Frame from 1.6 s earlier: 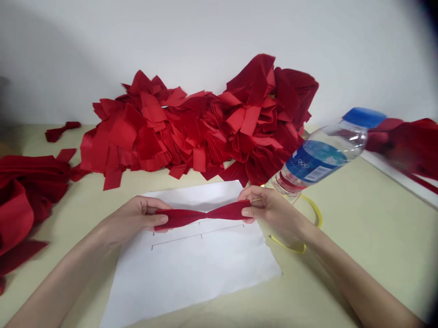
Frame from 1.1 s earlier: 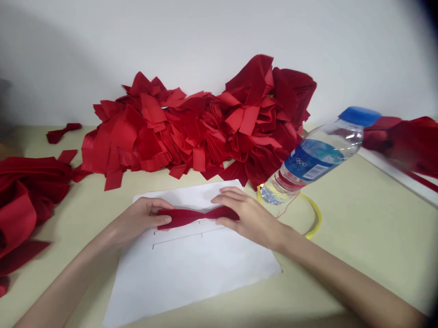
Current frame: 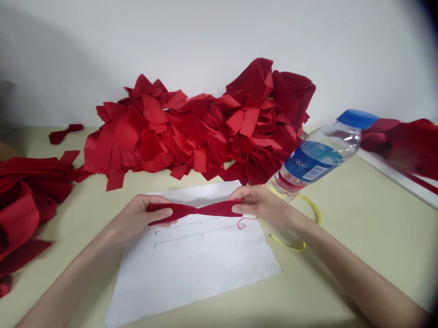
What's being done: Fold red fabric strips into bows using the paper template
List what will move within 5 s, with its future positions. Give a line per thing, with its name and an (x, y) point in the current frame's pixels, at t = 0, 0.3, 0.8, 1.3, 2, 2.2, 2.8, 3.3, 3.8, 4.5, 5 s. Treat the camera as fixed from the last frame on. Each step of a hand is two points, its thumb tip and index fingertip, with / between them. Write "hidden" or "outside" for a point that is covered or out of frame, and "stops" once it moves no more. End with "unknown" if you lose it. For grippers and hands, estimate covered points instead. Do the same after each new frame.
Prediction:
red fabric bow: (197, 210) (198, 211) (200, 217) (202, 213) (190, 265) (190, 262) (187, 270) (187, 256) (190, 247) (189, 248) (187, 247)
left hand: (175, 210)/(178, 209) (175, 211)/(177, 213) (177, 216)/(178, 220) (175, 212)/(182, 209) (205, 245)/(207, 248) (204, 241)/(202, 245) (208, 261)/(204, 258) (208, 252)/(202, 251) (202, 253)/(204, 251) (190, 250)/(195, 254) (194, 245)/(197, 248)
right hand: (232, 207)/(231, 206) (231, 205)/(232, 204) (224, 212)/(226, 210) (231, 204)/(232, 203) (210, 234)/(207, 231) (211, 232)/(210, 229) (215, 232)/(218, 227) (219, 229)/(222, 227) (223, 222)/(222, 217) (208, 256)/(209, 243) (219, 232)/(219, 239)

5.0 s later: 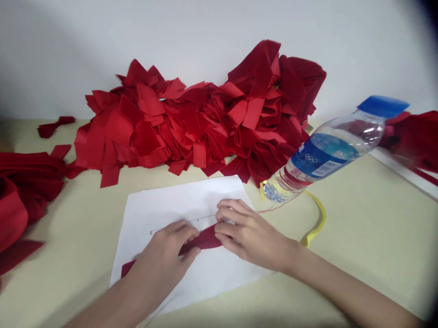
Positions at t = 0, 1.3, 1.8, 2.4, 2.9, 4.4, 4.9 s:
red fabric bow: (186, 247) (201, 219) (202, 218) (206, 223) (208, 227) hidden outside
left hand: (194, 245)/(197, 248) (177, 222)/(179, 220) (176, 206)/(174, 209) (179, 208)/(178, 210) (181, 210)/(180, 211) (137, 190)/(142, 193) (20, 222)/(1, 228)
right hand: (220, 231)/(220, 238) (234, 214)/(230, 201) (234, 224)/(222, 205) (225, 223)/(219, 212) (221, 228)/(216, 218) unknown

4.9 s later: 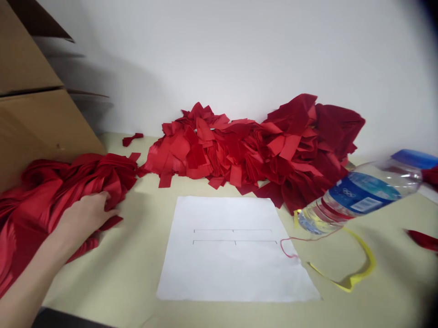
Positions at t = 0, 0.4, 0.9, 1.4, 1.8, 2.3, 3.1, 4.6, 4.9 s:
red fabric strip: hidden (166, 237) (247, 231) (287, 224) (247, 235) (244, 225) (256, 235) (237, 210) (238, 209)
left hand: (118, 201)/(109, 202) (180, 226)/(184, 226) (208, 231)/(214, 226) (181, 218)/(176, 222) (246, 244)/(252, 242) (243, 233)/(246, 223) (224, 220)/(224, 213) (204, 209)/(202, 200) (204, 208)/(201, 200)

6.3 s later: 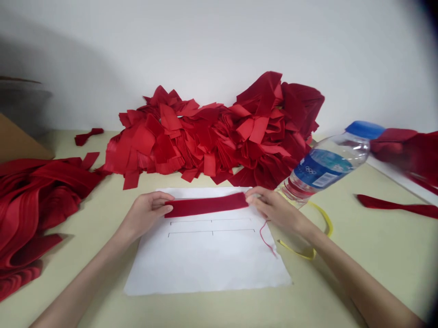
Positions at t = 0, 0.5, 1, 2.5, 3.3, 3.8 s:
red fabric strip: (207, 205) (216, 210) (195, 197) (218, 215) (199, 216) (197, 213)
left hand: (174, 206)/(174, 202) (200, 223)/(197, 215) (129, 185)/(132, 180) (186, 219)/(194, 216) stops
right hand: (248, 195)/(249, 199) (199, 231)/(203, 227) (265, 186)/(264, 187) (257, 204)/(268, 214) (206, 217)/(198, 208) (208, 216)/(203, 220)

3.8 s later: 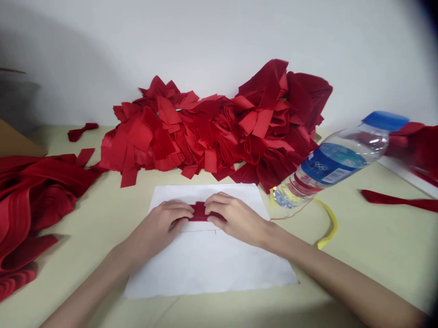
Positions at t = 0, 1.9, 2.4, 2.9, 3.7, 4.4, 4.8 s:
red fabric strip: (199, 211) hidden (206, 214) (199, 215) (202, 214) (208, 214) (206, 217)
right hand: (210, 215)/(205, 218) (233, 198)/(228, 198) (227, 220)/(226, 216) (207, 220)/(209, 219) (212, 219)/(209, 223) (238, 195)/(231, 198) (208, 208)/(207, 209)

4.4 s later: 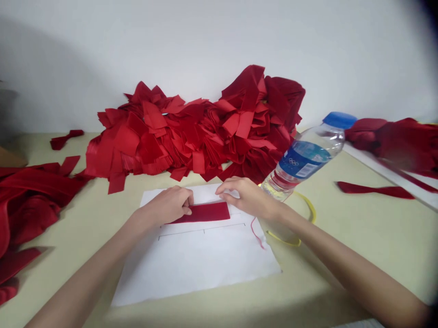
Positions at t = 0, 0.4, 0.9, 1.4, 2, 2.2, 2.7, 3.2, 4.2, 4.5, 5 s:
red fabric strip: (197, 213) (195, 216) (196, 211) (206, 219) (206, 217) (206, 217) (205, 218) (204, 216) (203, 216) stops
left hand: (188, 210)/(188, 209) (189, 208)/(189, 213) (191, 202)/(191, 209) (201, 224)/(201, 232) (198, 213)/(201, 221) (198, 214)/(200, 219) (196, 212)/(199, 218) (192, 219)/(199, 226) (198, 212)/(191, 223) (201, 214)/(197, 220) (192, 222)/(193, 232)
right hand: (224, 193)/(217, 196) (196, 208)/(196, 209) (202, 204)/(202, 206) (213, 224)/(213, 230) (212, 215)/(211, 217) (211, 216)/(209, 215) (209, 213)/(209, 217) (212, 221)/(211, 224) (209, 214)/(205, 217) (208, 213)/(208, 215) (211, 221)/(212, 224)

